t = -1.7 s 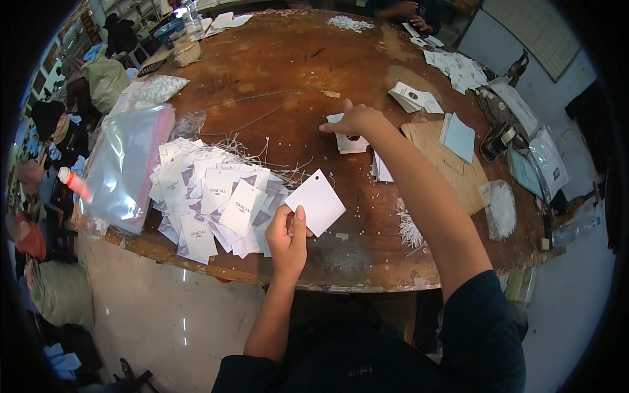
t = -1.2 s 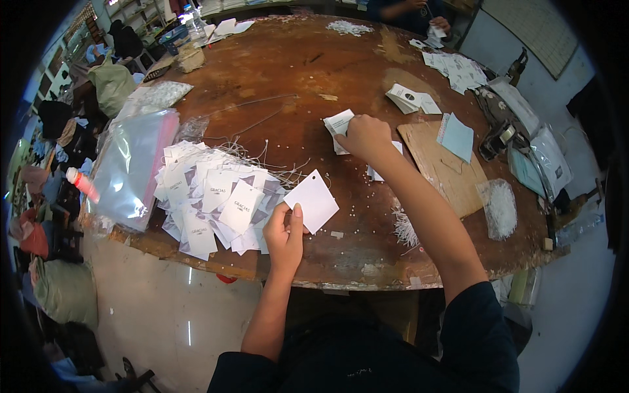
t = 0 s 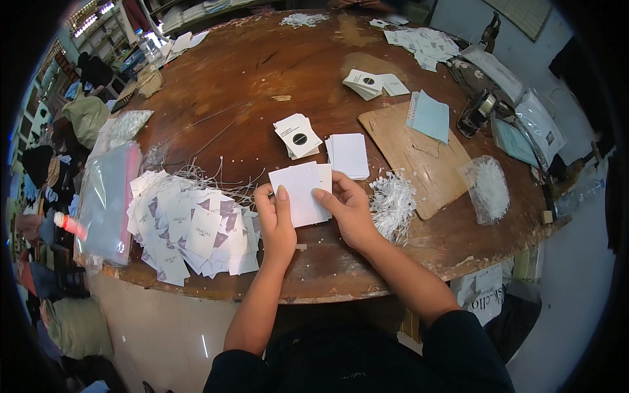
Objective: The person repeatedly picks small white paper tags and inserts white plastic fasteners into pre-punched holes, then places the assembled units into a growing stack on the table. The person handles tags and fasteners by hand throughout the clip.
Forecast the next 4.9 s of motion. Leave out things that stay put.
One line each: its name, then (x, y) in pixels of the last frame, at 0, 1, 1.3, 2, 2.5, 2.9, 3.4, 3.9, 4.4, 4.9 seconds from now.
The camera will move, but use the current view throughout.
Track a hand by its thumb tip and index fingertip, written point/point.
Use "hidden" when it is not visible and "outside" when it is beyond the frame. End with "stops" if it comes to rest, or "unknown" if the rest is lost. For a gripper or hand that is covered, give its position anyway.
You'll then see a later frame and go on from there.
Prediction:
white paper tag with punched hole: (298, 194) (299, 197) (299, 197) (291, 221) (301, 234) (283, 240) (277, 237) (276, 237) (290, 237) (215, 216)
cream tag with black circle logo: (322, 184) (325, 183) (324, 182) (316, 211) (329, 229) (306, 235) (298, 222) (300, 226) (295, 229) hidden
white plastic string fastener: hidden hidden hidden (414, 177) (394, 174) (317, 227) (300, 220) (305, 254) (305, 250) hidden
left hand: (280, 188)/(278, 184) (308, 194)/(289, 180) (309, 194)/(290, 181) (298, 218)/(288, 203) (307, 231)/(303, 215) (285, 237)/(286, 218) (281, 234)/(271, 222) (283, 236)/(271, 226) (290, 245)/(285, 236) (222, 239)/(223, 229)
right hand: (317, 192)/(316, 184) (320, 189)/(311, 186) (320, 189)/(310, 186) (412, 169)/(418, 169) (400, 174)/(398, 171) (312, 236)/(311, 224) (304, 216)/(314, 217) (305, 216)/(304, 217) (298, 221)/(299, 221) (326, 186)/(330, 191)

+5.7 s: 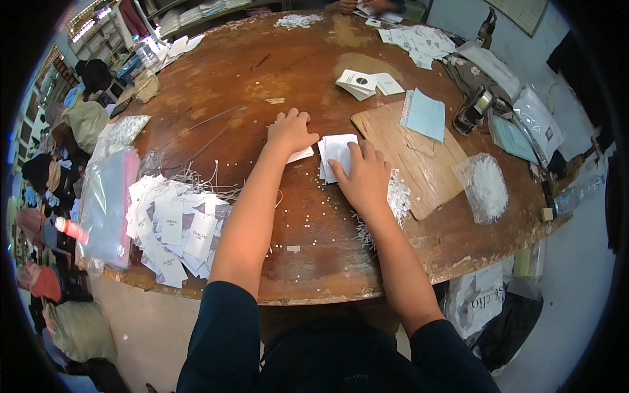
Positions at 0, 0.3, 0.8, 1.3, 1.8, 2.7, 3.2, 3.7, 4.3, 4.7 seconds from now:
stack of tags with black circle logo: (297, 145) (296, 170) (291, 162) (287, 159) stops
cream tag with black circle logo: hidden hidden (293, 159) (272, 159) (264, 154) (275, 181) (277, 184) (295, 193) (317, 182) (320, 180)
white paper tag with punched hole: (340, 153) (340, 153) (340, 153) (343, 151) (343, 153) (338, 154) (335, 155) (292, 197) stops
left hand: (313, 138)/(303, 120) (313, 156)/(303, 136) (314, 184)/(279, 145) (298, 179)/(270, 140) (275, 162)/(245, 135) (260, 182)/(263, 171) (261, 184)/(264, 173) (293, 190)/(295, 180) (284, 188)/(291, 186) (283, 188)/(293, 184)
right hand: (333, 165)/(352, 147) (328, 177)/(347, 157) (331, 166)/(354, 151) (341, 163)/(357, 149) (355, 152)/(360, 152) (353, 153)/(349, 162) (352, 153)/(352, 161) (304, 187)/(309, 193) (302, 191)/(297, 187) (303, 189)/(300, 184)

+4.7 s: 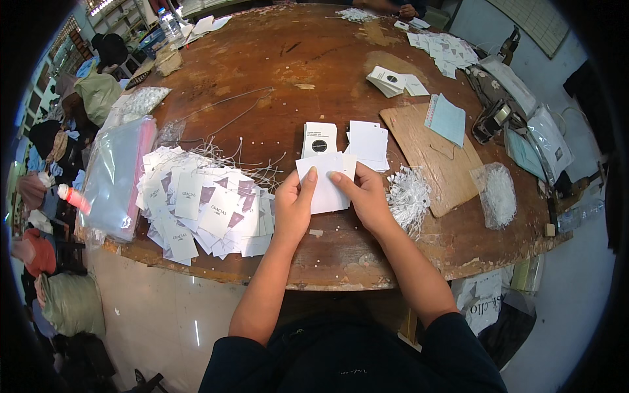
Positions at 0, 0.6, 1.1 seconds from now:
cream tag with black circle logo: (349, 167) (347, 167) (341, 212)
white paper tag with punched hole: (322, 182) (321, 183) (314, 217)
left hand: (313, 171)/(321, 168) (318, 174)/(319, 169) (312, 213)/(312, 206)
right hand: (333, 174)/(328, 169) (337, 173)/(332, 170) (417, 166)/(421, 167)

